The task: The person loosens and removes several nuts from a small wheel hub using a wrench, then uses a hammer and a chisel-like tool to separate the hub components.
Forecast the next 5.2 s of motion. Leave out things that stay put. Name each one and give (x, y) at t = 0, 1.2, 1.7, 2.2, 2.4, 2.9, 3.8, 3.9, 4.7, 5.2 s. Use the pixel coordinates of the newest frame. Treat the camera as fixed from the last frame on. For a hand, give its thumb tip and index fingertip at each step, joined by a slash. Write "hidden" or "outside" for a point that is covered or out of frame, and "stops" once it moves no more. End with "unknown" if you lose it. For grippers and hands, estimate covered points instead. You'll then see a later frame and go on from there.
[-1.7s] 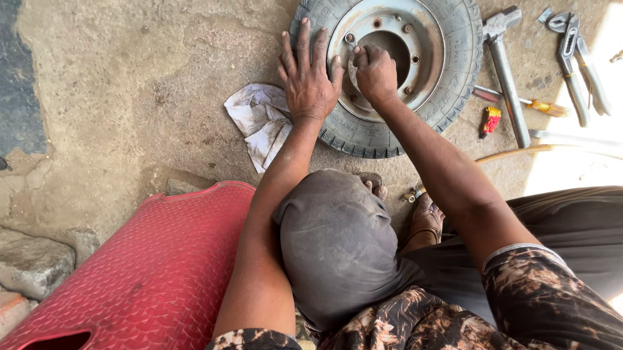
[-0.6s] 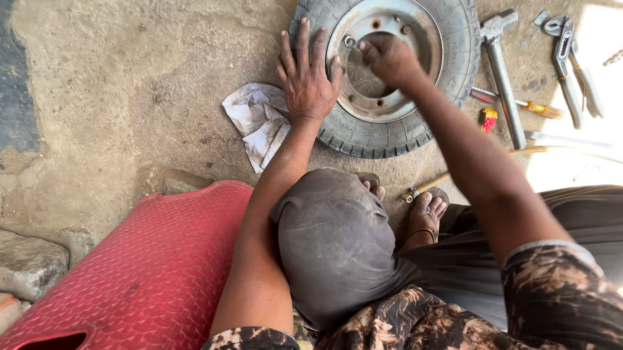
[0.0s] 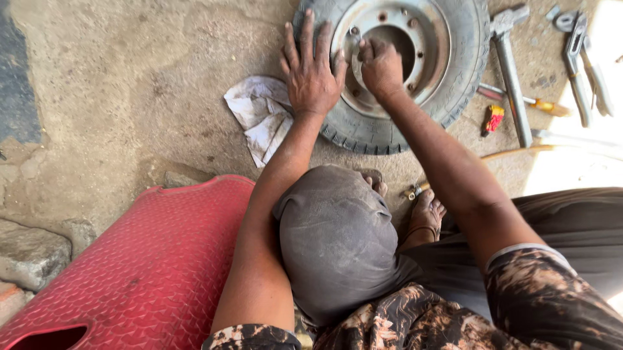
slim ring wrench with pink band: (375, 64) (395, 37) (379, 63) (395, 38) (394, 35) (390, 51) (396, 39) (396, 32) (388, 53) (386, 57)
right hand: (363, 41)/(361, 58) (366, 31)/(378, 42) (361, 39)/(357, 53) (365, 32)/(378, 42) (363, 35)/(371, 34) (374, 48)/(385, 54) (375, 34)/(393, 52) (374, 31)/(395, 50) (374, 45)/(385, 61) (378, 52)/(385, 68)

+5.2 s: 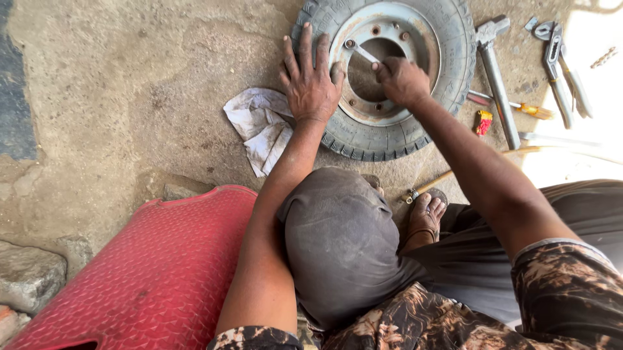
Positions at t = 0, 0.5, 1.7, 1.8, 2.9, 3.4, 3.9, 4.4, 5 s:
slim ring wrench with pink band: (382, 67) (375, 77) (393, 51) (397, 52) (395, 63) (397, 61) (394, 64) stops
steel hammer: (494, 76) (494, 76) (494, 76) (494, 76) (494, 87) (519, 40) (527, 70) (516, 48) (522, 75)
left hand: (340, 65)/(324, 34) (341, 65)/(328, 34) (339, 67)/(328, 35) (339, 67)/(328, 36) (336, 65)/(325, 36) (373, 89)/(379, 43) (370, 87)/(376, 45) (368, 84)/(374, 44) (370, 82)/(374, 47)
right hand: (373, 63)/(380, 78) (370, 70)/(375, 83) (376, 55)/(385, 51) (373, 52)/(381, 54) (478, 82)/(490, 75) (501, 45)/(511, 27) (501, 37)/(499, 33) (488, 30)/(491, 32) (501, 33)/(501, 32)

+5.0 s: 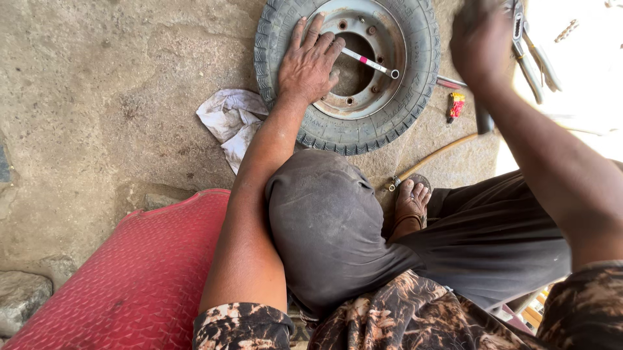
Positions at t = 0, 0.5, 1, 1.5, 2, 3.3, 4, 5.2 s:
slim ring wrench with pink band: (357, 56) (355, 63) (354, 68) (349, 73) (347, 74) (344, 70) (358, 55) (364, 57)
steel hammer: (479, 53) (486, 55) (487, 63) (476, 73) (444, 78) (446, 44) (446, 44) (459, 13)
left hand: (340, 75)/(340, 39) (337, 77)/(338, 43) (336, 72)/(337, 44) (334, 73)/(335, 48) (333, 71)/(333, 50) (305, 38)/(296, 11) (307, 37)/(297, 12) (327, 65)/(334, 41)
right hand: (458, 14)/(459, 14) (482, 14)/(489, 12) (480, 22)/(493, 15) (471, 38)/(482, 24) (433, 56)/(445, 42) (332, 58)/(339, 73) (338, 48)/(345, 50) (452, 41)/(457, 36)

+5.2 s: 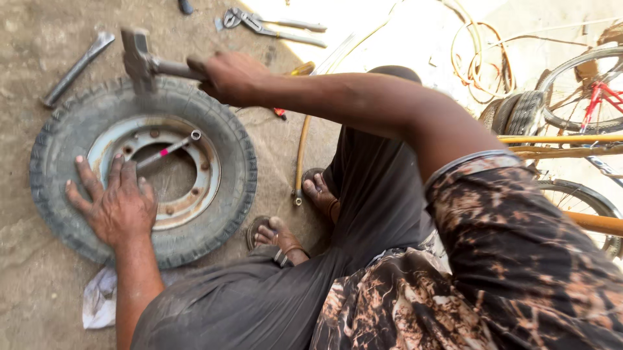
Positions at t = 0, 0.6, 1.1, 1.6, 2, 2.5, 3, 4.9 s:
slim ring wrench with pink band: (160, 155) (164, 153) (165, 155) (166, 158) (169, 158) (163, 161) (161, 159) (129, 46)
steel hammer: (180, 70) (220, 74) (204, 94) (231, 82) (229, 99) (212, 83) stops
left hand: (144, 184)/(128, 163) (138, 181)/(126, 165) (135, 183)/(123, 167) (138, 182)/(121, 167) (138, 181)/(122, 168) (124, 180)/(110, 168) (127, 179)/(109, 170) (96, 173)/(42, 167)
right hand: (203, 86)/(204, 78) (206, 89)/(209, 81) (217, 99)/(216, 95) (214, 82)/(219, 78) (212, 82)/(216, 75) (151, 169)/(165, 160) (151, 170)/(159, 156) outside

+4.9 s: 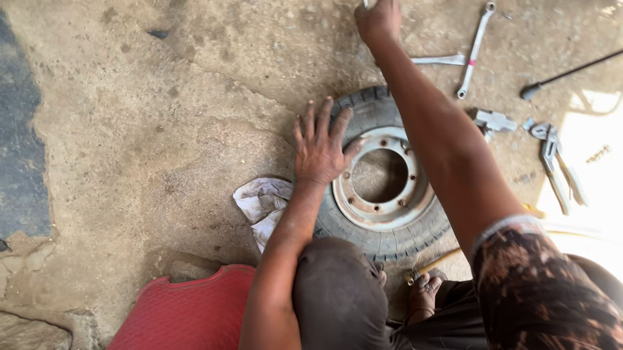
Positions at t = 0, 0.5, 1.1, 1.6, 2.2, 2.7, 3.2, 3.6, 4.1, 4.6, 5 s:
larger offset ring wrench with pink band: (369, 4) (379, 175) (386, 201) (398, 163) (392, 141) (386, 144) (387, 142) (383, 146) (381, 149) (392, 142) (349, 149)
small wheel with grey tyre and metal hub: (382, 176) (382, 176) (383, 178) (373, 155) (373, 161) stops
left hand: (363, 144)/(346, 108) (354, 177)/(353, 134) (328, 235)/(349, 189) (373, 209)/(360, 178) (333, 172)/(323, 151) (331, 170)/(323, 152) stops
right hand: (363, 18)/(378, 8) (373, 188)/(375, 182) (368, 210)/(380, 208) (404, 163)/(397, 149) (373, 133)/(376, 138) (366, 128)/(365, 136) (373, 124)/(371, 131) (366, 131)/(365, 139) (369, 129)/(364, 136) (367, 128)/(371, 142) (352, 130)/(345, 137)

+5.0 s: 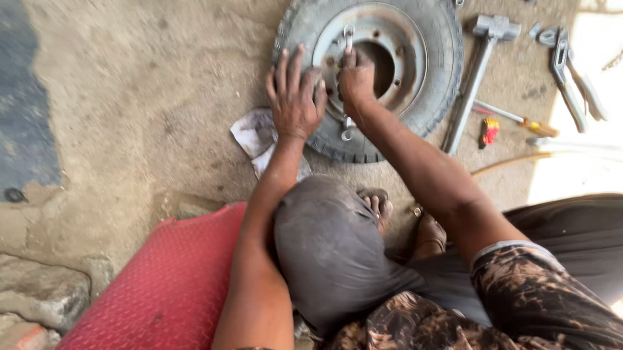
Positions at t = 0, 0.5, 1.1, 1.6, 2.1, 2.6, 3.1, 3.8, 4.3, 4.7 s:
larger offset ring wrench with pink band: (348, 83) (387, 64) (392, 60) (364, 85) (378, 81) (397, 55) (391, 62) (392, 66) (360, 95) (378, 79)
right hand: (349, 60)/(342, 71) (360, 49)/(370, 62) (366, 48)/(374, 63) (358, 53)/(353, 67) (363, 54)/(360, 73) (363, 45)/(377, 65) (361, 45)/(367, 61) (367, 59)/(377, 67) (349, 68)/(346, 82) (365, 59)/(363, 82)

